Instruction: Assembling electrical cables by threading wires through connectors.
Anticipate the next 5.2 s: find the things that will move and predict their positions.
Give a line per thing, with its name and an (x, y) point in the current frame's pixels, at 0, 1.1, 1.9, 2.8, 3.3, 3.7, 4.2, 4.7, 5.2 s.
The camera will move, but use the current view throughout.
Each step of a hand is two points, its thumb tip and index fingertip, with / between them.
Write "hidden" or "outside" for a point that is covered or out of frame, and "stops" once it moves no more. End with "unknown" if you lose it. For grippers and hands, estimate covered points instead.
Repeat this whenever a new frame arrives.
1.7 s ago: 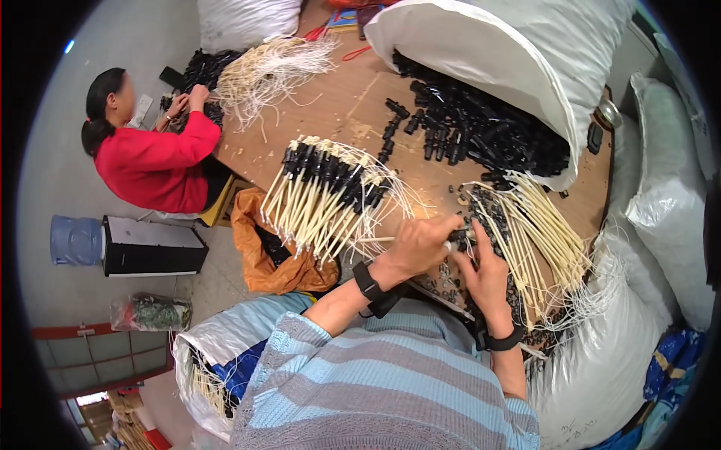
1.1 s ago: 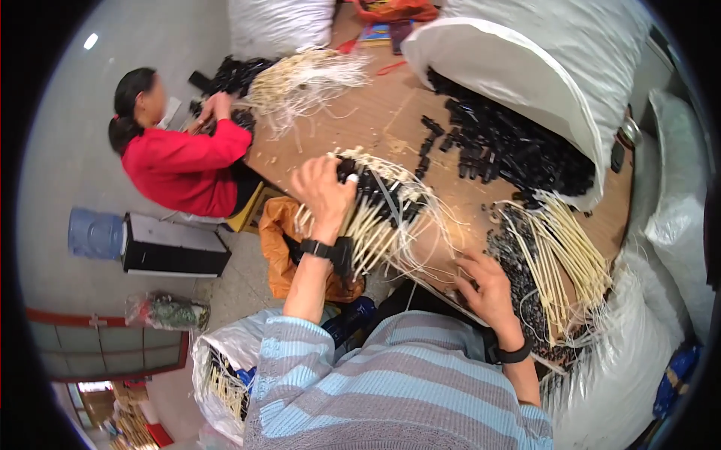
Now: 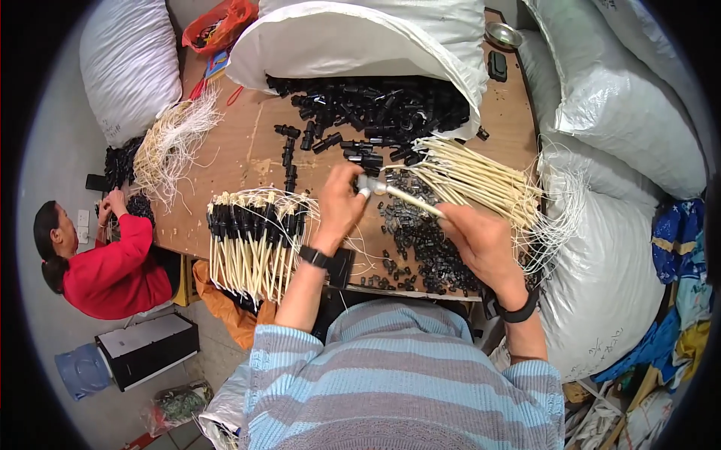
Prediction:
cream sleeved cable with white wires: (422, 205) (376, 229) (360, 240) (361, 252) (394, 241) (373, 230) (377, 242) (372, 247) (248, 244)
black plastic connector: (360, 180) (379, 231) (378, 233) (380, 244) (414, 238) (400, 218) (391, 232) (411, 234) (263, 216)
left hand: (359, 188)/(362, 172) (379, 234)/(385, 222) (369, 245)/(382, 221) (388, 247)/(390, 243) (370, 196)/(370, 188) (406, 222)/(408, 213) (397, 235)/(400, 221) (397, 246)/(405, 228) (264, 224)/(254, 208)
right hand: (442, 223)/(442, 210) (436, 229)/(441, 233) (409, 236)/(409, 232) (398, 249)/(398, 245) (424, 230)/(424, 233) (414, 222)/(410, 227) (414, 228)/(411, 223) (412, 241)/(413, 230) (408, 225)/(411, 215)

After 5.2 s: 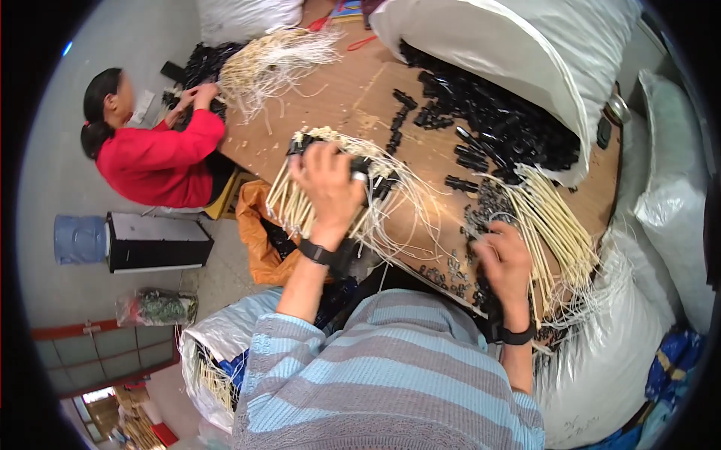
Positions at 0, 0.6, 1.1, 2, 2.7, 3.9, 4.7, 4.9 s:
cream sleeved cable with white wires: hidden (518, 232) (512, 247) (446, 254) (433, 221) (431, 252) (449, 252) (441, 250)
black plastic connector: (461, 184) (458, 187) (443, 208) (442, 248) (434, 218) (452, 252) (473, 256) (471, 250)
left hand: (350, 174)/(349, 155) (452, 194)/(458, 179) (438, 216)/(454, 202) (444, 263)/(475, 256) (438, 225)/(446, 220) (448, 255)/(467, 243) (450, 200)/(466, 186) (470, 239)/(497, 218)
right hand: (487, 236)/(493, 228) (519, 270)/(526, 271) (526, 260)/(530, 261) (494, 250)/(486, 232) (535, 267)/(521, 276) (465, 259)/(467, 249) (485, 247)/(482, 251) (480, 242)/(474, 250)

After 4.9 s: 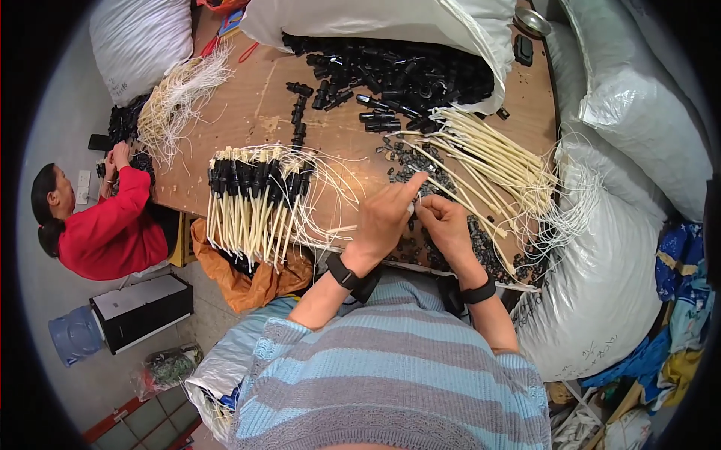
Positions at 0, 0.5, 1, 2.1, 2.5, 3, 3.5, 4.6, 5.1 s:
cream sleeved cable with white wires: (381, 224) (375, 218) (386, 227) (306, 219) stops
black plastic connector: (410, 214) (403, 207) (421, 214) (344, 202) (318, 199) stops
cream sleeved cable with white wires: hidden hidden hidden (448, 188) (476, 195) (431, 207) (394, 215) (373, 223) (373, 224)
black plastic connector: hidden hidden (382, 126) (382, 126) (404, 131) (388, 185) (404, 214) (400, 219) (395, 217)
left hand: (405, 203)/(422, 174) (406, 213)/(412, 188) (408, 225)/(421, 200) (365, 160)/(366, 138) (402, 148)/(413, 127) (383, 194)/(397, 177) (405, 211)/(410, 200) (387, 225)/(406, 207) (392, 226)/(398, 220)
right hand: (417, 203)/(414, 213) (416, 205)/(413, 211) (439, 206)/(433, 200) (450, 204)/(457, 194) (486, 196)/(488, 192) (449, 227)/(445, 213) (447, 208)/(450, 209) (411, 220)/(407, 210) (406, 226)/(402, 215)

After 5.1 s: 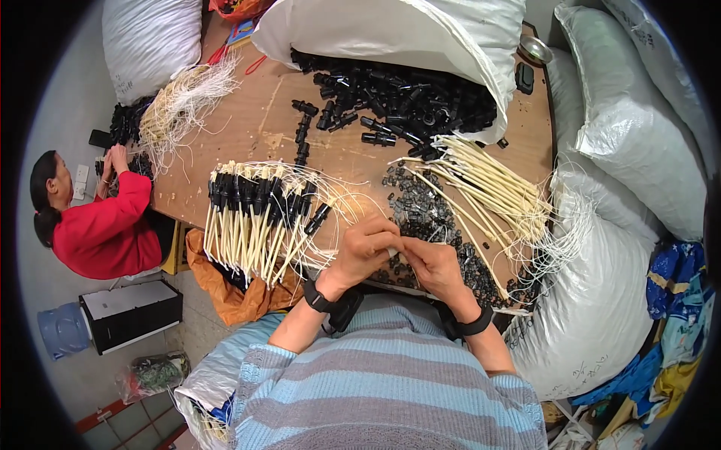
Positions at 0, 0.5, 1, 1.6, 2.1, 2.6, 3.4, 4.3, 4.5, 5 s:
cream sleeved cable with white wires: (372, 247) (393, 271) (395, 262) (407, 244) (415, 243) (390, 238) (296, 239) hidden hidden hidden
black plastic connector: (394, 242) (418, 249) (421, 248) (429, 240) (435, 237) (424, 232) (313, 216) hidden hidden hidden
bundle of cream cables with black connectors: (259, 214) (259, 214) (259, 214) (259, 214) (259, 214) (259, 214) (259, 214) (256, 204) (253, 205) (231, 205)
left hand: (390, 249)/(397, 245) (397, 258)/(402, 257) (397, 244)/(406, 242) (374, 183)/(382, 174) (411, 224)/(419, 215) (412, 241)/(433, 219) (310, 221)/(309, 208) (216, 183)/(211, 163) (213, 187)/(203, 168) (287, 173)/(293, 153)
right hand: (404, 250)/(401, 239) (409, 257)/(404, 251) (410, 249)/(407, 246) (437, 230)/(433, 233) (425, 226)/(426, 225) (444, 235)/(439, 224) (425, 211)/(432, 206) (285, 211)/(324, 176) (301, 204)/(324, 185) (315, 248)/(315, 228)

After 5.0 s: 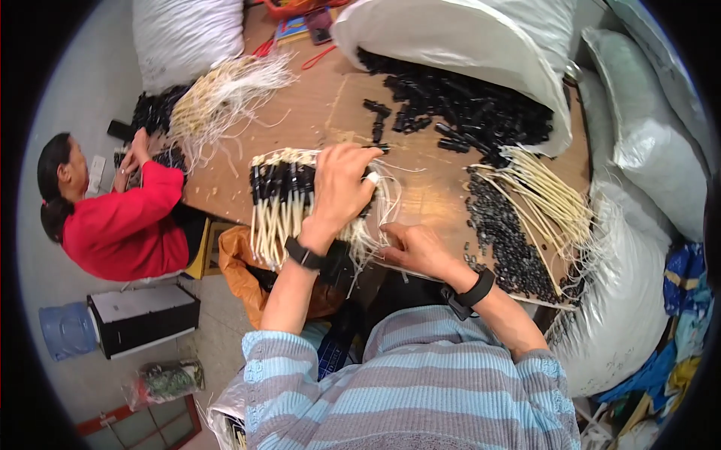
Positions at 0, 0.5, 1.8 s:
cream sleeved cable with white wires: (530, 234) (526, 234) (506, 241)
black plastic connector: hidden (397, 150) (490, 240)
left hand: (364, 172)/(372, 152) (400, 159)/(410, 153) (475, 242)/(497, 232)
right hand: (385, 252)/(384, 231) (533, 251)/(534, 246) (521, 254)/(516, 235)

